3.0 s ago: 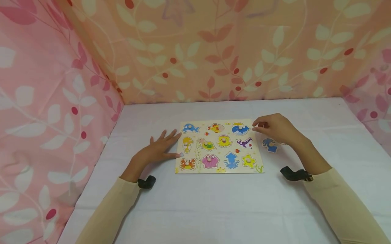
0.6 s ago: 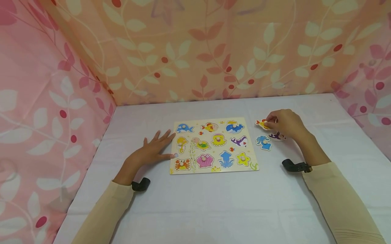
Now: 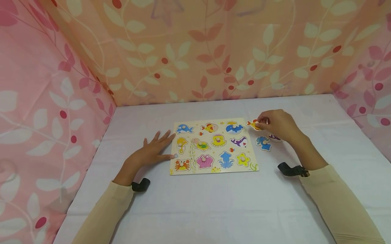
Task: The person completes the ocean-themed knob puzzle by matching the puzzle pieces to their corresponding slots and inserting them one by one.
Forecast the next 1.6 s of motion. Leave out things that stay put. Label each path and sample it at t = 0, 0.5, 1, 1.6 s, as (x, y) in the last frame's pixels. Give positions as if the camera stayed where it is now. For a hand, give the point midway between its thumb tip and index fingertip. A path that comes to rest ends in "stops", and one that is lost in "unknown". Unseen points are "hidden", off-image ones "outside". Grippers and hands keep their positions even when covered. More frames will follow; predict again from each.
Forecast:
yellow and red fish puzzle piece: (257, 125) (245, 130) (228, 128) (213, 127)
right hand: (257, 125) (245, 131) (225, 129) (213, 127)

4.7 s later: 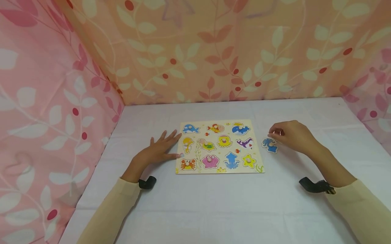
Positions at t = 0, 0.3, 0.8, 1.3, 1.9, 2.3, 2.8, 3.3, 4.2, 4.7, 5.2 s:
blue squid puzzle piece: (270, 144) (270, 144) (270, 145) (270, 145) (270, 148) (270, 149) (269, 149) (269, 151) (267, 150) (255, 155) (242, 158)
right hand: (270, 137) (272, 141) (271, 145) (271, 147) (270, 151) (271, 153) (272, 153) (271, 153) (268, 152) (257, 156) (243, 160)

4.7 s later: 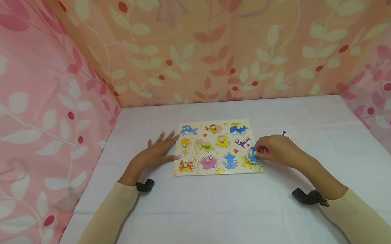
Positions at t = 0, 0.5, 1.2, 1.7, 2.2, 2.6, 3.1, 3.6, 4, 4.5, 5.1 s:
blue squid puzzle piece: (254, 155) (240, 158) (230, 161) stops
right hand: (255, 156) (241, 160) (229, 161) (228, 162) (228, 163) (229, 160) (249, 141) (265, 133) (279, 132) (288, 135) (285, 139)

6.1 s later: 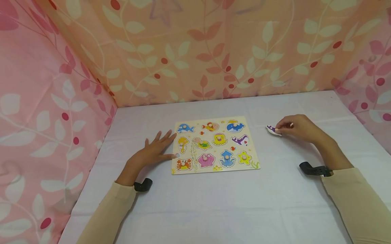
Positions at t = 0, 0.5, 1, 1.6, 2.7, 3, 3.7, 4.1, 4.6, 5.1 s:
purple whale puzzle piece: (275, 130) (265, 131) (256, 134) (248, 140) (241, 142) stops
right hand: (277, 131) (266, 132) (256, 136) (249, 142) (242, 144) stops

